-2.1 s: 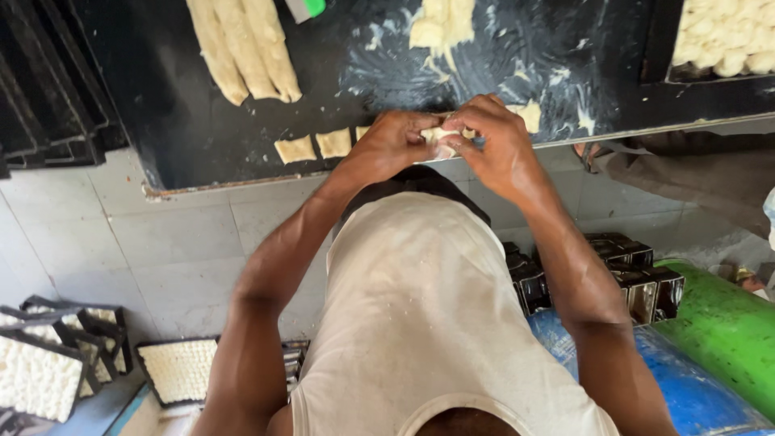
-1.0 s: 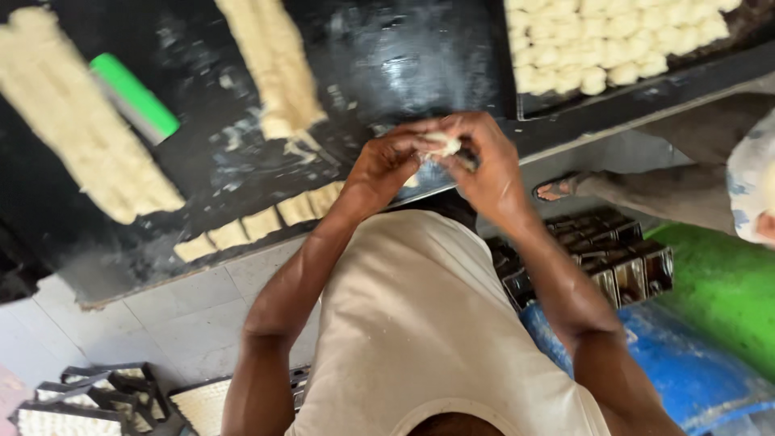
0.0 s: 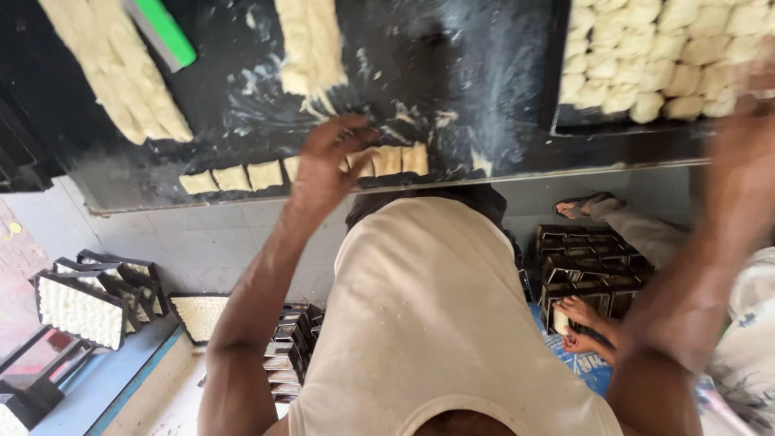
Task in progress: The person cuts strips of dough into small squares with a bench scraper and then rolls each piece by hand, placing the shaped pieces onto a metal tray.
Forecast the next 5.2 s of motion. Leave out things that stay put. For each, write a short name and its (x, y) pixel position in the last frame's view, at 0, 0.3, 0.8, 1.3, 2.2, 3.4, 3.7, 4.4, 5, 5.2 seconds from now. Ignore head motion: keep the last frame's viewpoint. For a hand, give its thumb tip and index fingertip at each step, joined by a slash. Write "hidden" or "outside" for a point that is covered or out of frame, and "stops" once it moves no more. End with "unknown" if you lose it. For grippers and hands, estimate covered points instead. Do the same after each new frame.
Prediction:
small dough square: (360, 163) (360, 163) (360, 163) (360, 163) (360, 163) (360, 163) (340, 159) (292, 147) (286, 162) (301, 157)
small dough square: (386, 161) (369, 133) (338, 84) (295, 171) (294, 142) hidden hidden hidden hidden hidden
small dough square: (414, 159) (397, 159) hidden hidden hidden hidden hidden hidden hidden hidden
left hand: (377, 156)/(375, 134) (365, 160)/(376, 148) (343, 82)/(338, 54) (305, 185)/(295, 139) (303, 149)/(300, 130) (306, 100)/(302, 77) (349, 140)/(356, 125) (264, 163)/(262, 139) (269, 186)/(281, 160) (274, 192)/(280, 172)
right hand: (722, 73)/(740, 66) (394, 179)/(404, 164) (365, 145)/(349, 130) (302, 173)/(304, 162) (337, 199)/(312, 198) unknown

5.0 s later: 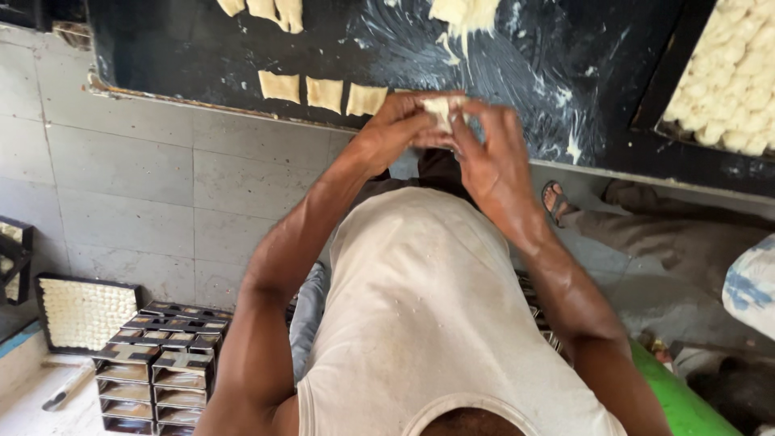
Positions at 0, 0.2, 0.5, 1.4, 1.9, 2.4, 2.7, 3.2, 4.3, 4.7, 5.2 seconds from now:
small dough square: (589, 62) (589, 62) (589, 62) (589, 62) (589, 62) (495, 72) (412, 58) (434, 100) (613, 63) (764, 27) hidden
small dough square: (441, 110) (470, 106) (478, 106) (700, 41) hidden hidden hidden hidden hidden hidden hidden
left hand: (441, 123)/(462, 101) (454, 127)/(476, 109) (479, 112)/(494, 84) (732, 29)/outside outside (466, 95)/(478, 85) (399, 70)/(396, 59) (429, 103)/(433, 77) (589, 80)/(595, 59) (715, 40)/(732, 32) outside
right hand: (454, 143)/(451, 122) (474, 127)/(487, 100) (495, 112)/(497, 94) (747, 27)/(755, 10) unknown

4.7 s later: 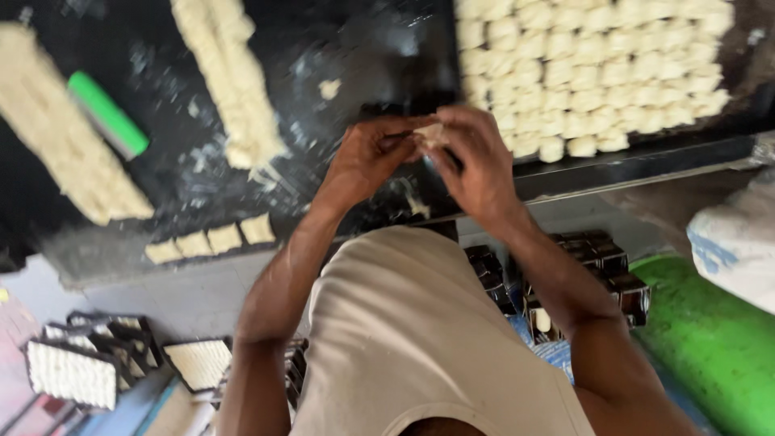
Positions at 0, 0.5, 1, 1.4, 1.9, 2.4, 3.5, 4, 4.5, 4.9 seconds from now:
small dough square: (224, 239) (224, 239) (224, 239) (224, 239) (224, 239) (224, 239) (224, 239) (224, 239) (220, 211) (187, 182)
small dough square: (257, 229) (258, 221) (259, 213) (190, 192) (216, 169) (262, 232) (483, 89) hidden hidden hidden
left hand: (413, 141)/(433, 121) (286, 122)/(295, 107) (238, 238)/(243, 225) (140, 229)/(136, 206) (183, 209)/(173, 191) (228, 260)/(235, 242) (366, 149)/(373, 123) (215, 191)/(215, 176) (211, 227)/(214, 215) (141, 225)/(148, 194)

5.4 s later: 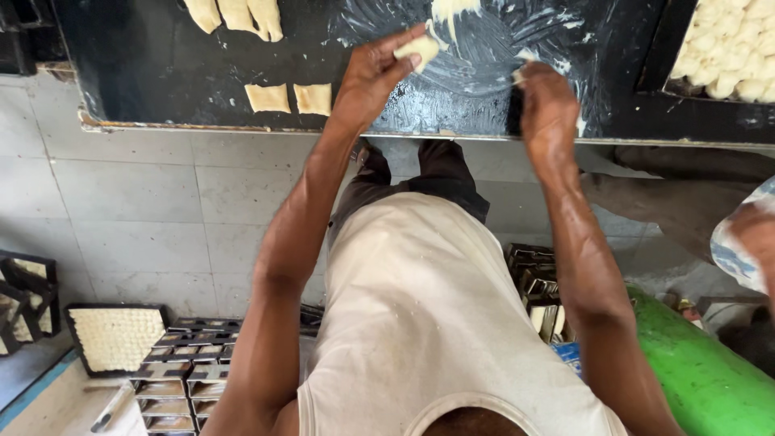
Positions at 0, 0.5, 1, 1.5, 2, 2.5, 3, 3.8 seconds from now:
small dough square: (312, 99) (312, 99) (312, 99) (312, 99) (312, 99) (312, 99) (309, 76) (308, 33)
small dough square: (417, 51) (432, 116) (467, 92) (517, 61) (644, 38) hidden hidden hidden
left hand: (422, 57)/(423, 26) (434, 119)/(446, 92) (467, 108)/(476, 84) (522, 64)/(530, 43) (673, 11)/outside outside (345, 64)/(353, 45) (303, 39)/(296, 15)
right hand: (523, 82)/(508, 71) (437, 114)/(438, 98) (481, 110)/(486, 67) (651, 76)/(639, 42) (699, 12)/outside unknown

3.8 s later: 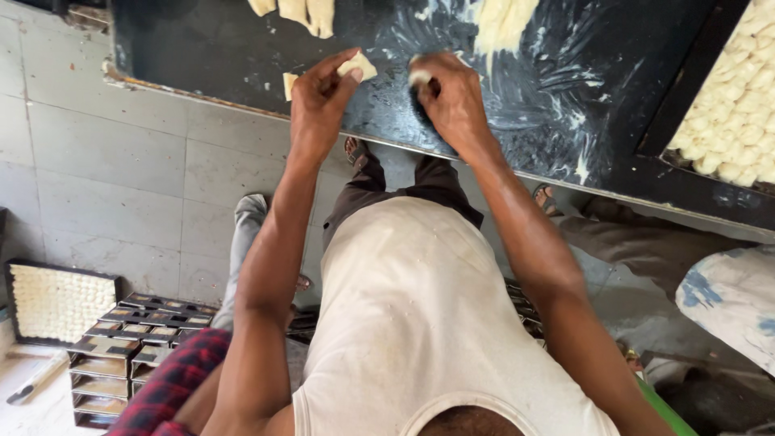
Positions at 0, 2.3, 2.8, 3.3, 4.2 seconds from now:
small dough square: (292, 86) hidden (326, 87) (407, 119) (489, 147)
left hand: (359, 79)/(357, 56) (439, 10)/(435, 3) (355, 86)/(340, 67) (411, 131)/(415, 105) (495, 150)/(512, 131)

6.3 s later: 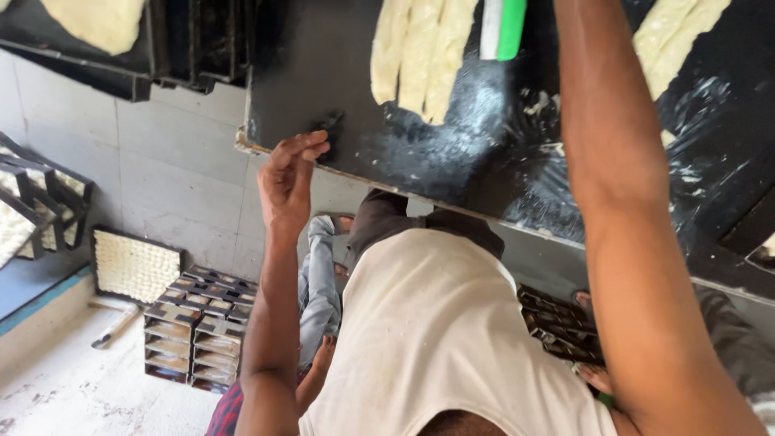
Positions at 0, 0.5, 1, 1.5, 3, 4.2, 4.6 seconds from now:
green-handled bench scraper: (503, 27) (503, 27) (503, 27) (503, 27) hidden (627, 182) (658, 193)
long dough strip: (448, 58) (454, 70) (538, 220) (555, 225) (465, 232) hidden hidden
left hand: (309, 153)/(317, 141) (418, 119)/(392, 55) (468, 220)/(465, 164) (579, 247)/(601, 215) (364, 206)/(365, 164) (453, 212)/(455, 183) (519, 216)/(522, 193)

